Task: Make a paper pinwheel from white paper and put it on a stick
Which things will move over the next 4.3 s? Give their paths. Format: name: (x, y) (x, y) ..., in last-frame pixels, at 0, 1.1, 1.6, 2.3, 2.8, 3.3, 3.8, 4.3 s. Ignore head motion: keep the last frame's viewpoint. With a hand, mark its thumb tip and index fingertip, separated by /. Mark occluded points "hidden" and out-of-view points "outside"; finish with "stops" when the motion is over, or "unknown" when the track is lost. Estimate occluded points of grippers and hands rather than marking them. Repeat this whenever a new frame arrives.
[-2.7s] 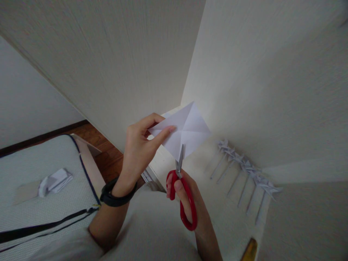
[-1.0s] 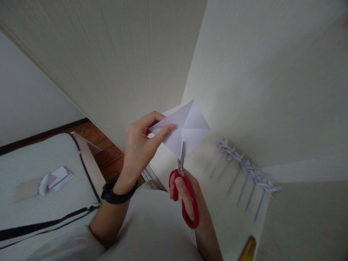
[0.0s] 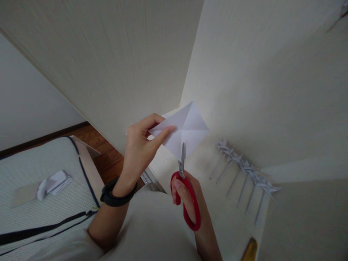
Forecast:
right hand: (173, 178)/(177, 189) (173, 181)/(179, 191) (176, 179)/(180, 190) (174, 180)/(180, 190) (173, 181)/(182, 191) (176, 177)/(180, 191) (179, 183)/(175, 189) (176, 178)/(177, 189)

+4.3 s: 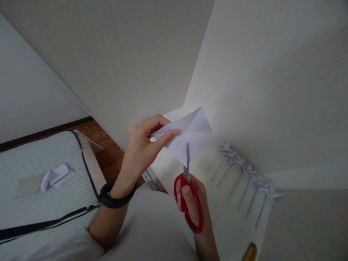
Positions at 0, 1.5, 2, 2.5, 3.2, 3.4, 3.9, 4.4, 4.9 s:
creased white paper square: (186, 133) (186, 133) (186, 133) (185, 135) (183, 135) (184, 135) (180, 138) (195, 136) (192, 138)
red-handled scissors: (188, 188) (186, 187) (186, 187) (184, 187) (183, 188) (184, 188) (180, 191) (197, 176) (195, 171)
left hand: (178, 131)/(172, 136) (179, 131)/(173, 136) (179, 131)/(171, 137) (178, 133)/(172, 138) (176, 133)/(169, 138) (176, 134)/(169, 138) (173, 136)/(167, 141) (189, 137)/(185, 137) (188, 139)/(186, 139)
right hand: (180, 182)/(179, 192) (174, 180)/(177, 192) (176, 183)/(179, 191) (174, 181)/(173, 191) (174, 181)/(171, 192) (174, 181)/(172, 194) (170, 183)/(172, 196) (187, 175)/(192, 185) (188, 170)/(192, 179)

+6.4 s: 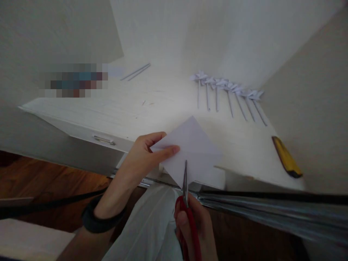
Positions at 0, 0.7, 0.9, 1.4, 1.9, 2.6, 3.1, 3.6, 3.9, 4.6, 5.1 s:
creased white paper square: (189, 152) (196, 173) (207, 138) (191, 141) (166, 137) (166, 138) (161, 142) (166, 134) (168, 137) (167, 140) (165, 142)
red-handled scissors: (185, 207) (184, 253) (200, 192) (184, 185) (162, 175) (159, 182) (152, 192) (164, 177) (162, 177) (156, 183) (149, 185)
left hand: (181, 147)/(177, 146) (190, 172)/(186, 161) (202, 134)/(199, 134) (186, 139)/(185, 141) (161, 133)/(162, 136) (160, 137)/(160, 139) (156, 146)/(152, 143) (158, 137)/(159, 137) (160, 134)/(161, 137) (158, 138)/(154, 141) (158, 138)/(150, 140)
right hand: (177, 209)/(176, 218) (173, 250)/(173, 258) (194, 186)/(187, 200) (183, 179)/(173, 192) (154, 172)/(153, 185) (153, 176)/(151, 187) (145, 188)/(148, 193) (154, 173)/(159, 181) (150, 177)/(156, 183) (147, 183)/(148, 189) (138, 185)/(137, 195)

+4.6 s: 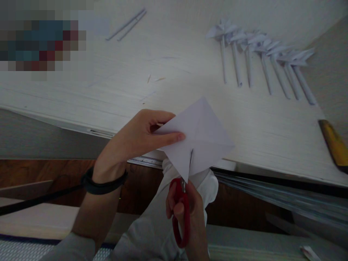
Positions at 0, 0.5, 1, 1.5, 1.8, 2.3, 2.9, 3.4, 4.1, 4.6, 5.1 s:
creased white paper square: (195, 140) (193, 144) (191, 139) (191, 133) (189, 134) (189, 132) (189, 133) (189, 133) stops
red-handled scissors: (183, 194) (174, 196) (176, 190) (179, 187) (180, 185) (181, 182) (181, 182) stops
left hand: (183, 138)/(174, 140) (184, 139)/(170, 141) (181, 134)/(174, 137) (180, 131)/(175, 136) (181, 130)/(176, 134) (181, 128)/(176, 133) (182, 128)/(175, 134) (182, 129)/(176, 134) stops
right hand: (176, 202)/(171, 197) (163, 205)/(159, 205) (165, 192)/(161, 198) (172, 188)/(162, 193) (175, 187)/(163, 192) (173, 181)/(167, 190) (175, 179)/(166, 190) (174, 178)/(166, 188) stops

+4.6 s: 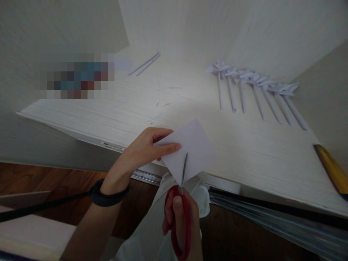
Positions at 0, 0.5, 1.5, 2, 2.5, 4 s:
creased white paper square: (188, 149) (187, 149) (187, 148) (185, 146) (186, 157) (201, 145)
red-handled scissors: (180, 196) (180, 196) (181, 195) (174, 205) (220, 230) (242, 187)
left hand: (181, 146)/(177, 149) (182, 146)/(178, 149) (182, 146)/(178, 150) (180, 141)/(179, 143) (182, 149)/(180, 148) (181, 160)/(175, 163)
right hand: (173, 191)/(164, 204) (173, 191)/(166, 205) (171, 191)/(168, 206) (165, 197)/(163, 212) (221, 247)/(207, 237) (210, 170)/(219, 175)

